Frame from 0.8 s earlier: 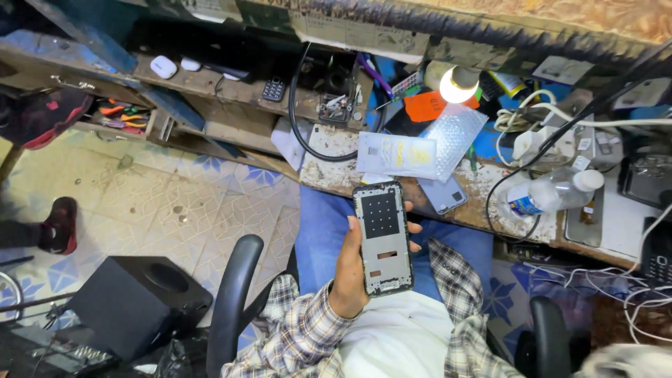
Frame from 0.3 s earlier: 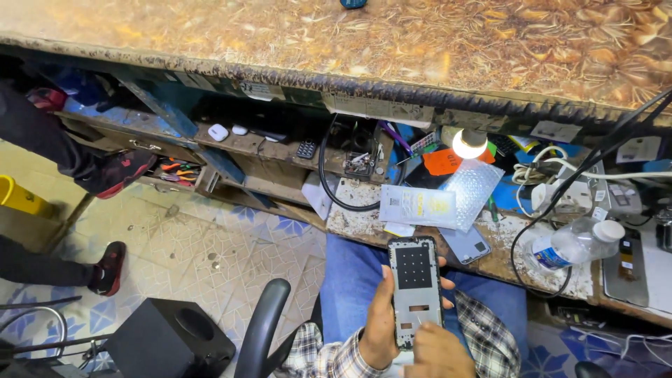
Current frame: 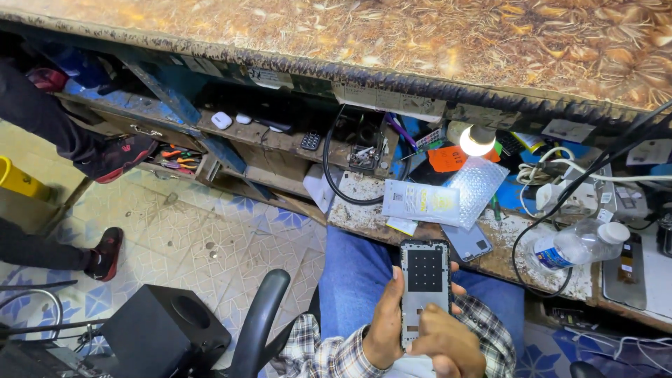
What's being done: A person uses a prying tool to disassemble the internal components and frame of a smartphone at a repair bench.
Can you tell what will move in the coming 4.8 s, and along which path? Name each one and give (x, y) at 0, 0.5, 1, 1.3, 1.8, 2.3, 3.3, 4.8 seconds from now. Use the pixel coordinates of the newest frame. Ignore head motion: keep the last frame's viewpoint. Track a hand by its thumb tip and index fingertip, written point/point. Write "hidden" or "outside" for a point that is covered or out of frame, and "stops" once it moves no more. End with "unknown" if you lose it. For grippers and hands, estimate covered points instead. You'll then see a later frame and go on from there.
thin metal prying tool: hidden hidden hidden hidden hidden hidden (444, 341) (442, 311)
left hand: (396, 266)/(451, 267) (396, 267)/(450, 269) (399, 265)/(449, 267) (398, 265)/(451, 267) (402, 266)/(449, 265) (400, 266)/(452, 269) (401, 265)/(450, 266) (391, 262)/(427, 253)
right hand: (418, 348)/(429, 356) (439, 337)/(411, 350) (438, 328)/(413, 345) (435, 326)/(411, 344) (437, 331)/(412, 347) (435, 328)/(410, 340) (468, 333)/(427, 322) (419, 287)/(418, 282)

